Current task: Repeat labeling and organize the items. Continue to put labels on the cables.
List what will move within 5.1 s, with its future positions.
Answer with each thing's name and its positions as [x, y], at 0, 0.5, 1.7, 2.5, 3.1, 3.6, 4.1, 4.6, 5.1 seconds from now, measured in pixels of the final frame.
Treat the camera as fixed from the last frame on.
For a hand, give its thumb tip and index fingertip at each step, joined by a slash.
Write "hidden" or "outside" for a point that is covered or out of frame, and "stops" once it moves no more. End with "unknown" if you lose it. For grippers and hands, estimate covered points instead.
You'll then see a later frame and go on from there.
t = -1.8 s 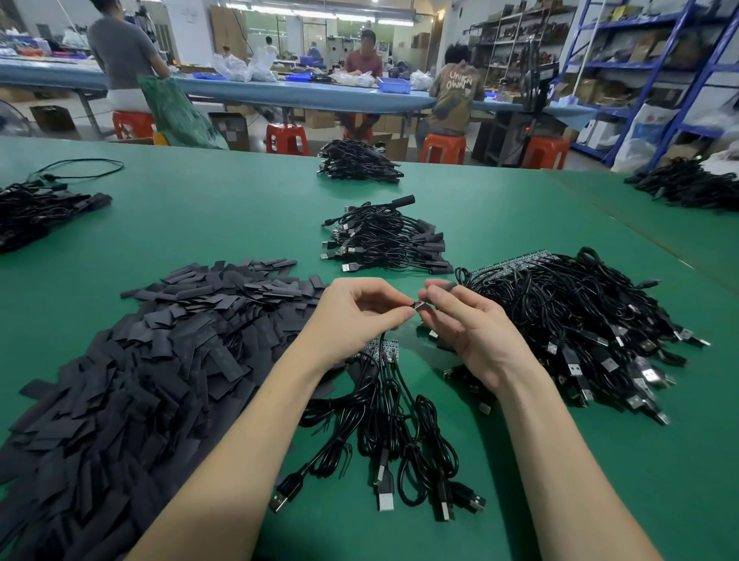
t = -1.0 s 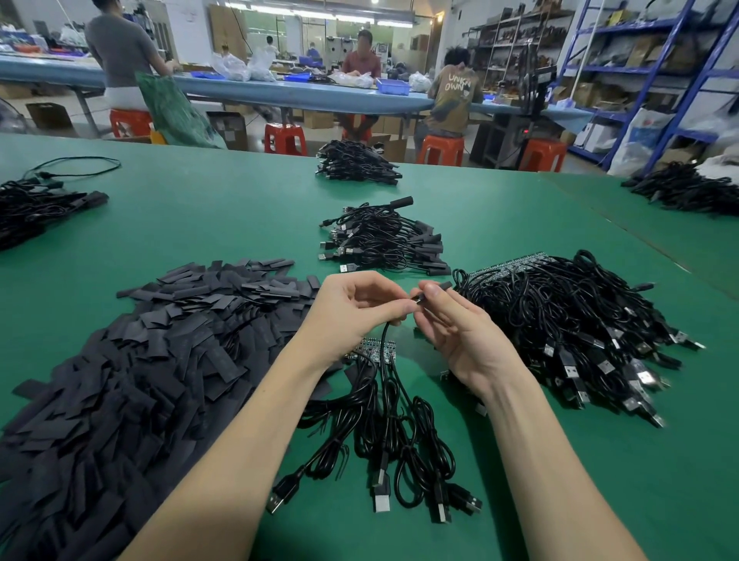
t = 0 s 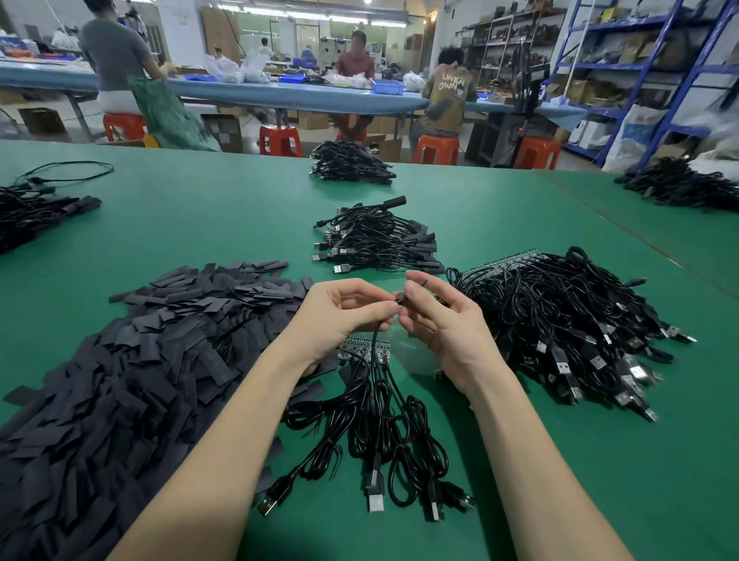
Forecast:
black coiled USB cable: [374, 403] [375, 402] [385, 384] [391, 225] hidden hidden hidden hidden hidden
black coiled USB cable: hidden hidden hidden hidden hidden [425, 425] [426, 415] [429, 409] [415, 394]
circuit board strip with attached USB cables: [356, 405] [356, 405] [356, 405] [356, 405] [356, 405] [360, 391] [356, 375] [352, 377] [345, 407]
flat black sleeve label: [411, 293] [403, 292] [420, 277] [444, 217] hidden hidden hidden hidden hidden
left hand: [397, 312]/[396, 304] [393, 308]/[390, 302] [403, 298]/[402, 306] [384, 225]/[389, 222] [378, 282]/[379, 286] [383, 298]/[377, 297] [378, 305]/[382, 303] [380, 304]/[382, 301] [390, 298]/[402, 292]
right hand: [406, 288]/[404, 275] [399, 286]/[401, 269] [421, 270]/[427, 259] [371, 315]/[364, 314] [371, 323]/[368, 325] [371, 335]/[376, 306] [381, 309]/[376, 301] [393, 298]/[393, 295] [398, 282]/[399, 283]

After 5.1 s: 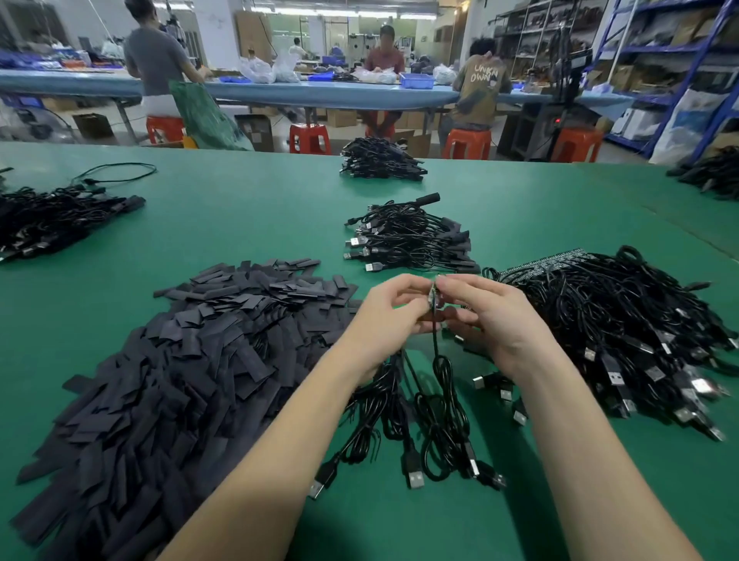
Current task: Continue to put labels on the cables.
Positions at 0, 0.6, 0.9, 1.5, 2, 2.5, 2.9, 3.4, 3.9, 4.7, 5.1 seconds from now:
black coiled USB cable: [450, 399] [445, 403] [444, 401] [440, 398] [440, 402] [432, 400] [430, 409] [429, 411] [431, 404] [433, 402] [436, 392]
flat black sleeve label: hidden hidden hidden [438, 261] [467, 267] [466, 275] [477, 292] [483, 297] [480, 288] [469, 290] [464, 293]
left hand: [425, 299]/[437, 293] [425, 321]/[434, 308] unknown
right hand: [434, 283]/[434, 283] [374, 289]/[370, 293] [330, 340]/[325, 323] [433, 252]/[444, 254] [467, 265]/[462, 257] [462, 273]/[456, 266] [476, 292]/[465, 281] [480, 300]/[471, 293] [473, 292]/[470, 289] [465, 293]/[461, 288] [459, 289]/[455, 295]

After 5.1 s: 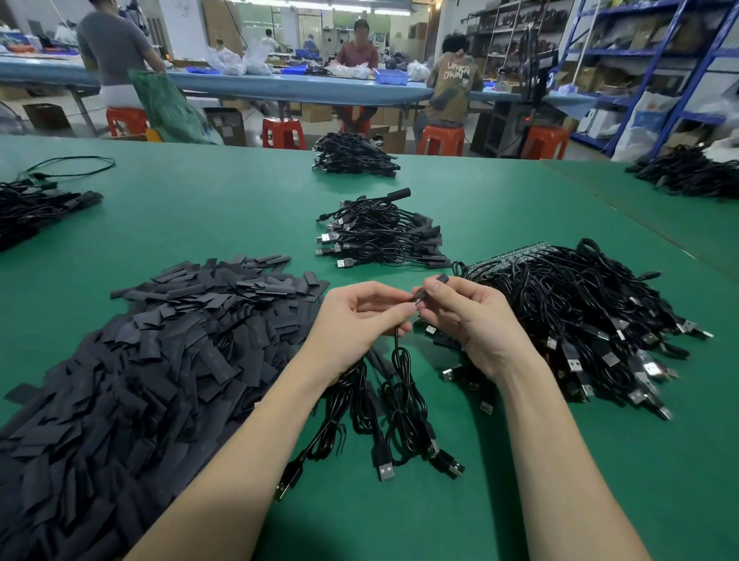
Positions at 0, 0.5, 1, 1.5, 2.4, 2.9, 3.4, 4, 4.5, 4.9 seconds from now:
black coiled USB cable: [406, 386] [407, 391] [407, 391] [412, 385] [407, 384] [410, 387] [410, 385] [410, 382] [410, 381] [422, 345]
flat black sleeve label: [432, 287] [424, 291] [420, 293] [417, 293] [409, 294] [410, 294] [410, 292] [411, 290] [410, 288] [415, 242]
left hand: [413, 309]/[413, 301] [412, 316]/[413, 307] [412, 314]/[405, 306] [410, 314]/[406, 301] [408, 310]/[402, 298] [409, 312]/[404, 299] [407, 307]/[402, 295] [409, 307]/[405, 291] [409, 303]/[406, 290] [416, 269]/[410, 265]
right hand: [426, 283]/[422, 290] [418, 287]/[416, 298] [410, 291]/[411, 306] [414, 281]/[409, 271] [402, 288]/[401, 275] [406, 288]/[403, 273] [409, 281]/[404, 269] [410, 279]/[407, 268] [410, 272]/[410, 264] [407, 325]/[398, 318]

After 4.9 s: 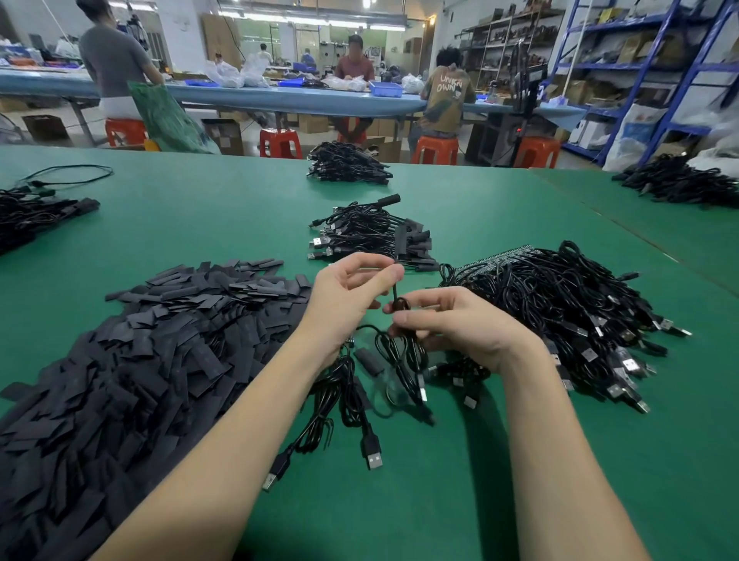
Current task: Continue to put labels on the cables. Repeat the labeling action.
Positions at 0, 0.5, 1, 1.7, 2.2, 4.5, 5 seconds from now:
black coiled USB cable: [408, 341] [429, 309] [393, 224] hidden hidden hidden hidden
black coiled USB cable: [395, 387] [395, 387] [395, 387] [395, 387] [415, 400] hidden hidden
circuit board strip with attached USB cables: [335, 391] [335, 391] [335, 391] [335, 391] [355, 368] [351, 398] [351, 398]
flat black sleeve label: [401, 242] [432, 228] [457, 216] hidden hidden hidden hidden
left hand: [402, 268]/[396, 264] [418, 340]/[409, 348] [382, 236]/[381, 224] [352, 259]/[351, 264] [359, 290]/[357, 282] unknown
right hand: [393, 322]/[385, 316] [416, 282]/[416, 287] [415, 270]/[416, 270] [348, 348]/[364, 343] [373, 299]/[376, 299] [285, 319]/[278, 314] [291, 307]/[284, 310]

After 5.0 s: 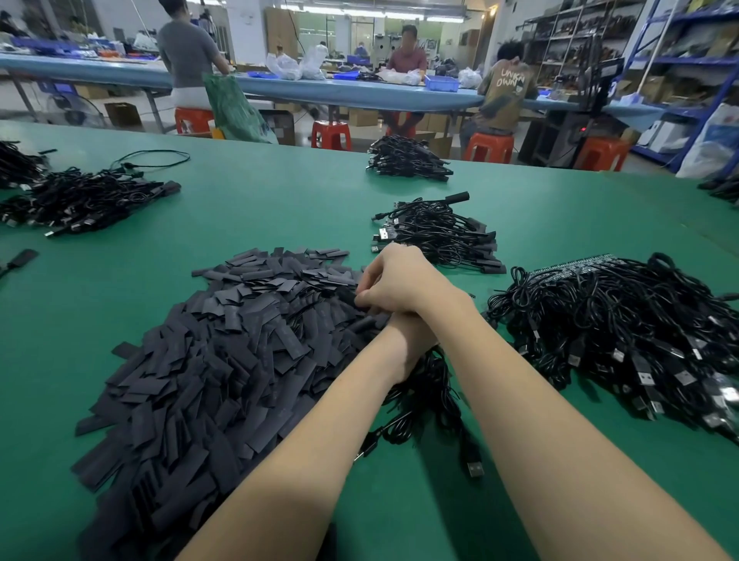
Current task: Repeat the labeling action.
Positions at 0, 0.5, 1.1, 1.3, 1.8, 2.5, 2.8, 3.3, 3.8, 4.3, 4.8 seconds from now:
black coiled USB cable: hidden [493, 409] [467, 405] [466, 405] [462, 402] [463, 401] [462, 401] [470, 398] [463, 383] [460, 383] [453, 383]
flat black sleeve label: [359, 303] [440, 257] [467, 298] [466, 304] [496, 276] [499, 276] [496, 288] [503, 283] [501, 286] [499, 286] [492, 287]
right hand: [364, 297]/[358, 300] [440, 266]/[444, 275] [464, 318]/[476, 315] [457, 318]/[466, 313] [493, 284]/[483, 271] [495, 284]/[487, 268] [491, 301]/[485, 278] [496, 284]/[488, 279] [502, 277]/[492, 278] [492, 284]/[482, 283] [483, 283]/[472, 283]

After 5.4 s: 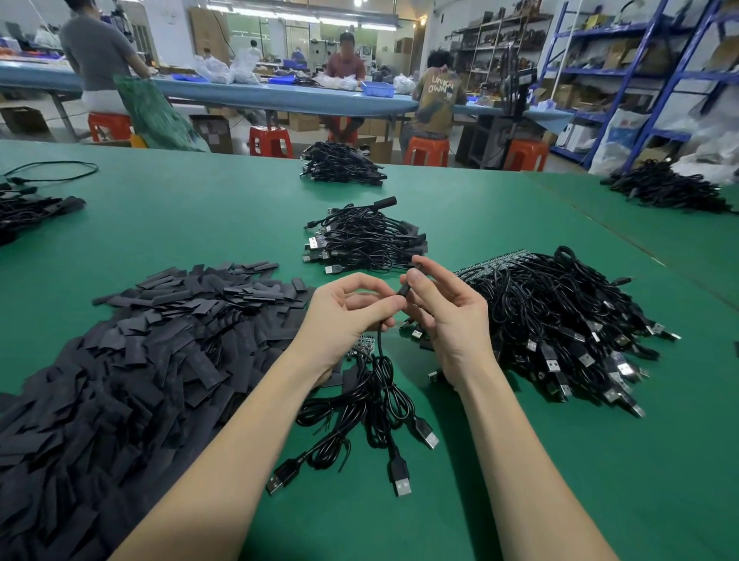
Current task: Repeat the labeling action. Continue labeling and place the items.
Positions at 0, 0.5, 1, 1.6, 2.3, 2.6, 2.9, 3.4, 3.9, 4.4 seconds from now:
black coiled USB cable: [389, 387] [387, 390] [402, 366] [400, 298] [369, 229] hidden hidden hidden hidden hidden
black coiled USB cable: hidden hidden hidden hidden [375, 419] [375, 419] [378, 424] [377, 413] [396, 434] [383, 427]
circuit board strip with attached USB cables: [350, 403] [350, 403] [350, 403] [350, 403] [350, 403] [350, 403] [346, 405] [348, 394] [335, 418] [328, 413]
flat black sleeve label: [408, 286] [407, 288] [443, 272] [465, 252] hidden hidden hidden hidden hidden hidden
left hand: [404, 306]/[397, 298] [402, 306]/[394, 302] [425, 334]/[411, 321] [419, 301]/[419, 287] [360, 230]/[356, 216] [359, 277]/[356, 278] [360, 295]/[360, 297] [375, 304]/[382, 306] [369, 333]/[376, 326] [358, 298]/[349, 294]
right hand: [406, 276]/[410, 261] [405, 279]/[409, 264] [443, 261]/[450, 255] [480, 247]/[480, 251] [397, 295]/[393, 297] [370, 321]/[371, 323] [358, 342]/[370, 325] [373, 314]/[370, 307] [362, 307]/[372, 297] [355, 368]/[359, 373]

